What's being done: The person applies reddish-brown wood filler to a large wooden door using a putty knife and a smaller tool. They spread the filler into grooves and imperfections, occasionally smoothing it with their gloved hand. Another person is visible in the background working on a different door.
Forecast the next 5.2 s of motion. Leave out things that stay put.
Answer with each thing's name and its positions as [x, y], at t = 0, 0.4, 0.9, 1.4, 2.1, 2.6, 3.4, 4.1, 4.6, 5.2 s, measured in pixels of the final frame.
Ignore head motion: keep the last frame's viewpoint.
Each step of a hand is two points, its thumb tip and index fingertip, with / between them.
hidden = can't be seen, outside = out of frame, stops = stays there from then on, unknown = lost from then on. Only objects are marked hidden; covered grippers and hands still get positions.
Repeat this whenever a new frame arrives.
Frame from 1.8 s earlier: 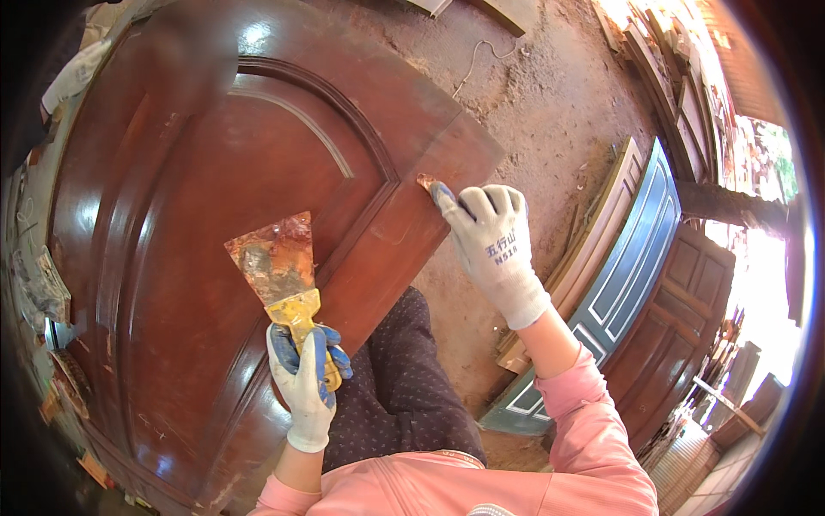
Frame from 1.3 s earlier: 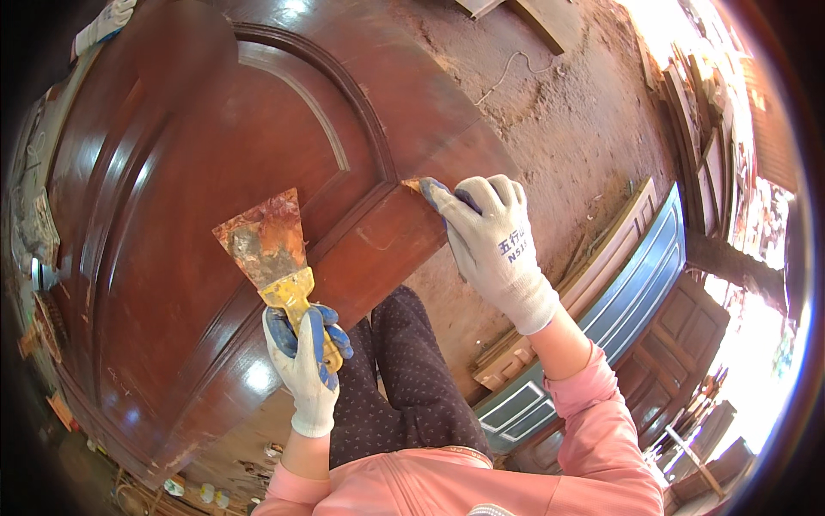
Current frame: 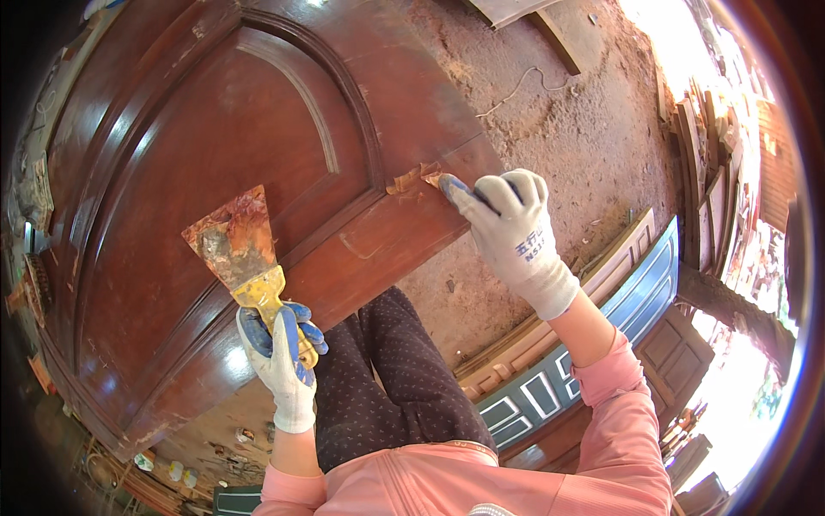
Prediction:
wide putty knife with yellow handle: [251, 271] [246, 267] [244, 269] [245, 269] [241, 270] [274, 242] [275, 256] [271, 240] stops
small narrow filler scraper: [436, 181] [450, 155] [467, 149] [469, 142] [470, 134] [478, 134] [458, 143] [460, 153] [499, 207] [547, 198]
left hand: [279, 308]/[270, 301] [276, 308]/[265, 300] [273, 308]/[263, 300] [273, 310]/[260, 297] [269, 310]/[257, 297] [304, 290]/[291, 278] [307, 303]/[293, 288] [295, 301]/[286, 282] [295, 301]/[287, 282] [287, 300]/[281, 278]
right hand: [477, 213]/[448, 178] [486, 203]/[458, 168] [504, 189]/[476, 154] [499, 190]/[476, 153] [503, 180]/[486, 139] [507, 182]/[488, 136] [469, 193]/[463, 157] [460, 197]/[472, 161] [491, 247]/[508, 212] [565, 223]/[558, 206]

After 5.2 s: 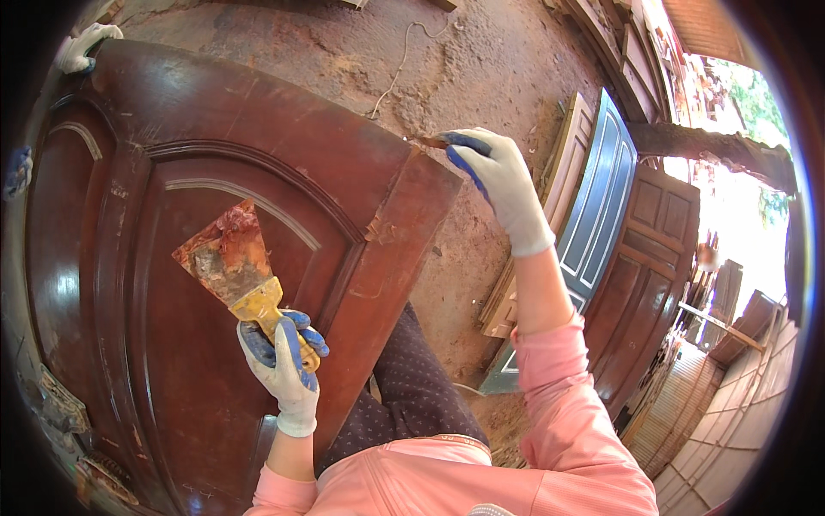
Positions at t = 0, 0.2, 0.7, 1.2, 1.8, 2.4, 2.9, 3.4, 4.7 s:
wide putty knife with yellow handle: [247, 285] [248, 285] [275, 297] [247, 326] [247, 319] [248, 320] [235, 334] [236, 320] [248, 307]
small narrow filler scraper: [432, 142] [431, 146] [418, 143] [364, 173] [363, 191] [375, 179] [396, 174] [416, 143] [377, 213]
left hand: [281, 321]/[269, 309] [279, 321]/[269, 310] [309, 329]/[291, 316] [290, 351]/[264, 336] [287, 342]/[278, 329] [294, 345]/[271, 328] [273, 360]/[252, 350] [274, 348]/[258, 333] [278, 344]/[276, 330]
right hand: [456, 153]/[446, 142] [455, 150]/[440, 146] [435, 149]/[417, 139] [390, 185]/[371, 167] [396, 197]/[375, 172] [416, 193]/[393, 169] [435, 192]/[409, 168] [458, 157]/[434, 143] [402, 251]/[389, 221]

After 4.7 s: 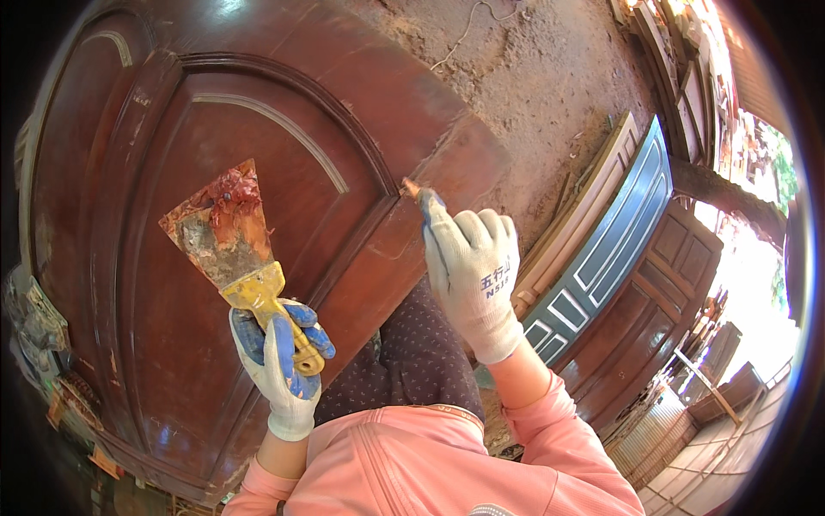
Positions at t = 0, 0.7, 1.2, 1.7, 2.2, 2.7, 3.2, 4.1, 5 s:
small narrow filler scraper: [412, 190] [401, 197] [418, 183] [412, 171] [408, 178] [410, 186] [418, 179] [420, 181] [427, 181]
right hand: [430, 239]/[423, 202] [432, 242]/[411, 206] [443, 199]/[438, 182] [435, 161]/[437, 153] [446, 222]/[415, 199] [446, 235]/[419, 203] [466, 209]/[432, 192] [471, 215]/[437, 195] [464, 229]/[436, 202]

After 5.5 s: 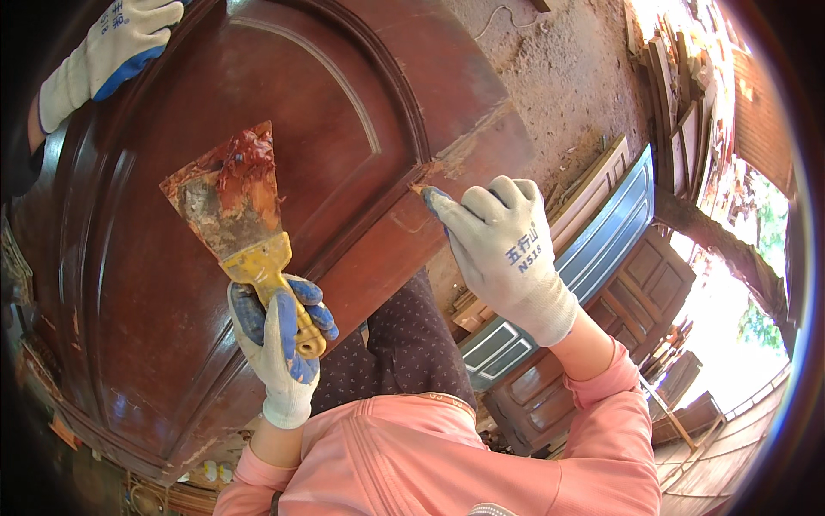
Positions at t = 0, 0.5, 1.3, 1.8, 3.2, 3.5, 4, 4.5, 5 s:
wide putty knife with yellow handle: [245, 237] [241, 245] [236, 250] [245, 243] [244, 245] [316, 238] [382, 216] [385, 199] [369, 215]
small narrow filler scraper: [420, 190] [455, 170] [481, 166] [497, 163] [481, 145] [491, 140] [510, 130] [507, 139] [435, 157]
left hand: [272, 290]/[271, 275] [268, 293]/[270, 282] [272, 294]/[265, 277] [276, 286]/[279, 273] [279, 289]/[273, 273] [342, 289]/[333, 275] [403, 274]/[393, 253] [413, 250]/[403, 232] [393, 275]/[382, 254]
right hand: [462, 234]/[438, 193] [495, 221]/[471, 186] [517, 191]/[513, 183] [539, 174]/[533, 174] [531, 152]/[525, 148] [533, 171]/[528, 167] [540, 160]/[519, 122] [530, 165]/[520, 122] [460, 204]/[455, 153]

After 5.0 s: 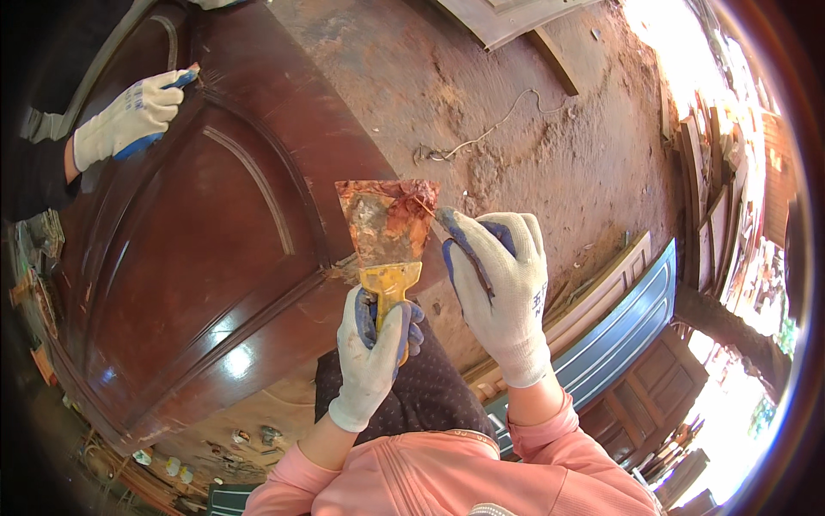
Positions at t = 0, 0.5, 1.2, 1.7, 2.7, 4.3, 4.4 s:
wide putty knife with yellow handle: [389, 258] [360, 254] [261, 289] [225, 281] [294, 346] [274, 367] [272, 367]
small narrow filler scraper: [438, 218] [464, 244] [483, 323] [448, 355] [357, 317] [275, 343] [272, 342]
left hand: [398, 305]/[393, 291] [374, 304]/[370, 290] [265, 328]/[268, 315] [223, 321]/[230, 294] [306, 374]/[306, 357] [290, 390]/[288, 377] [290, 390]/[288, 378]
right hand: [453, 255]/[451, 216] [481, 269]/[476, 240] [485, 344]/[485, 325] [448, 367]/[451, 351] [366, 327]/[361, 312] [294, 351]/[281, 344] [294, 350]/[281, 343]

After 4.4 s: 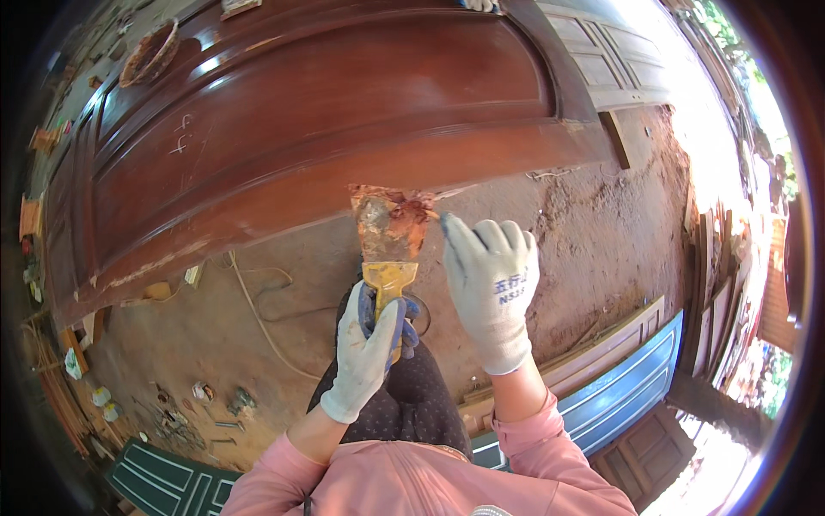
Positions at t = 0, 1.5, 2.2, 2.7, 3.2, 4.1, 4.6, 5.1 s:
wide putty knife with yellow handle: [389, 257] [479, 204] [658, 143] [640, 48] outside outside outside outside
small narrow filler scraper: [434, 215] [602, 289] [716, 244] [697, 72] [667, 20] outside outside hidden
left hand: [393, 300]/[396, 286] [460, 235]/[463, 232] [660, 157]/[655, 159] [649, 63]/[643, 65] outside outside outside outside
right hand: [454, 242]/[451, 220] [600, 307]/[604, 292] [714, 249]/[714, 246] [704, 84]/[700, 78] [670, 23]/[666, 21] outside outside unknown

